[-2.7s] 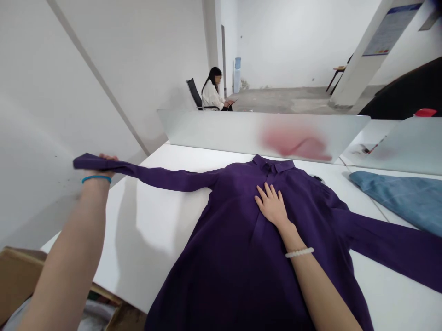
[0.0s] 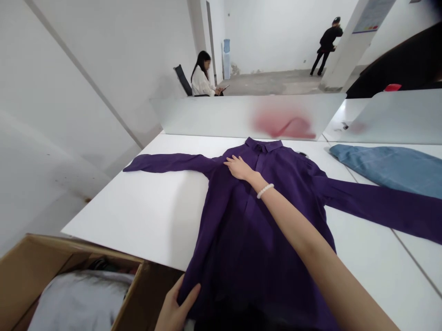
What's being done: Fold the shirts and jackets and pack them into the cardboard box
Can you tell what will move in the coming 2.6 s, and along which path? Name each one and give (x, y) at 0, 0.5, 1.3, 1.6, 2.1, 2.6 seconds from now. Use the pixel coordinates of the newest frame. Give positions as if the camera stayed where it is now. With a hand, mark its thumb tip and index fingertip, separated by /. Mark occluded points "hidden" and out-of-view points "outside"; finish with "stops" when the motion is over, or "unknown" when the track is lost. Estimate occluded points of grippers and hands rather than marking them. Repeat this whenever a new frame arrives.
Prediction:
purple button-up shirt: (252, 225) (250, 219) (248, 212) (248, 211) (251, 222) (253, 227)
right hand: (230, 168)/(224, 164) (216, 166)/(218, 158) (246, 317)/(246, 324) (256, 317)/(254, 298) (283, 327)/(266, 315) outside

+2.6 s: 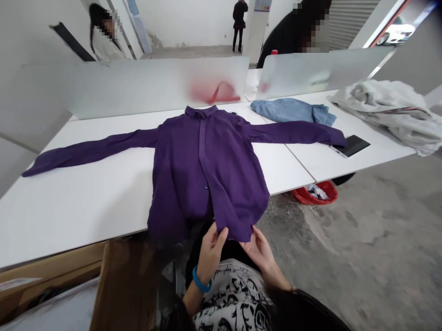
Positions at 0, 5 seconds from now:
purple button-up shirt: (206, 170) (208, 160)
right hand: (250, 226)/(246, 222) (224, 199)/(216, 196)

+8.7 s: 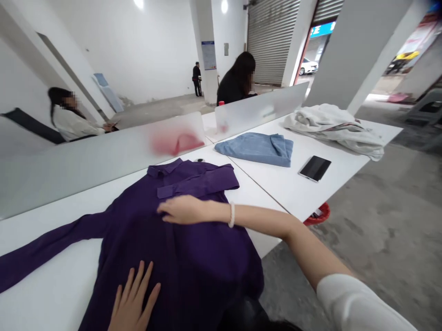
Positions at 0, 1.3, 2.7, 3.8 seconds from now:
purple button-up shirt: (176, 239) (172, 236) (175, 228) (182, 240)
left hand: (143, 296)/(154, 277) (129, 174)/(124, 175) (214, 155)/(215, 161) (45, 271)/(55, 261)
right hand: (162, 220)/(159, 213) (212, 183)/(208, 176) (227, 179)/(225, 177) (219, 192)/(216, 183)

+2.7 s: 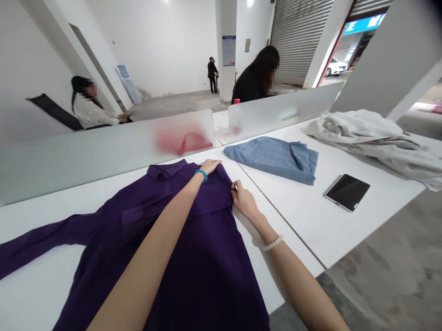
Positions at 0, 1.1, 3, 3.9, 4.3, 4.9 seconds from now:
purple button-up shirt: (169, 241) (175, 256) (167, 250) (107, 262) (144, 255) (175, 249)
left hand: (222, 161)/(222, 167) (16, 281)/(29, 269) outside outside unknown
right hand: (234, 191)/(232, 188) (223, 205)/(221, 192) (99, 230)/(95, 220) unknown

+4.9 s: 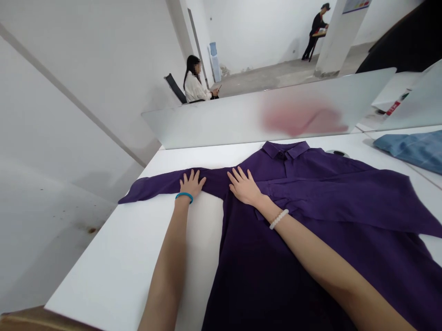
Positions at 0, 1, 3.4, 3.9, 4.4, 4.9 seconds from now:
purple button-up shirt: (303, 237) (300, 239) (323, 241) (326, 248) (303, 253) (295, 246)
left hand: (205, 178)/(198, 171) (207, 175)/(206, 175) (133, 149)/(115, 129) (267, 198)/(269, 186) (240, 187)/(238, 177) (246, 197)/(245, 194)
right hand: (230, 185)/(227, 173) (230, 193)/(228, 196) (227, 175)/(219, 167) (294, 124)/(273, 137) (375, 127)/(372, 123) (392, 178)/(387, 171)

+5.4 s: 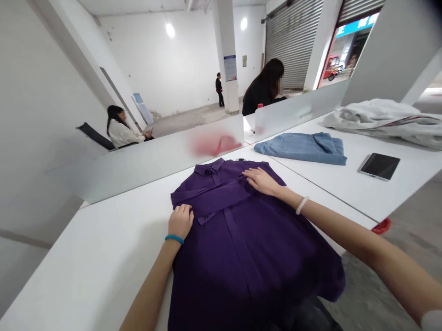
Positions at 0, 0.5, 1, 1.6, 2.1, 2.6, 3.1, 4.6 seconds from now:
purple button-up shirt: (236, 230) (235, 231) (231, 222) (231, 226) (231, 226) (231, 226) (231, 226) (234, 237)
left hand: (192, 211)/(192, 207) (176, 196)/(172, 190) (173, 179)/(172, 183) (197, 193)/(197, 186) (195, 202)/(190, 194) (204, 183)/(198, 180) (196, 189)/(187, 183) unknown
right hand: (249, 179)/(242, 174) (244, 191)/(239, 182) (244, 191)/(238, 182) (246, 183)/(241, 176) (254, 184)/(251, 175) (253, 185)/(253, 175) (252, 185)/(252, 175) (327, 290)/(309, 269)

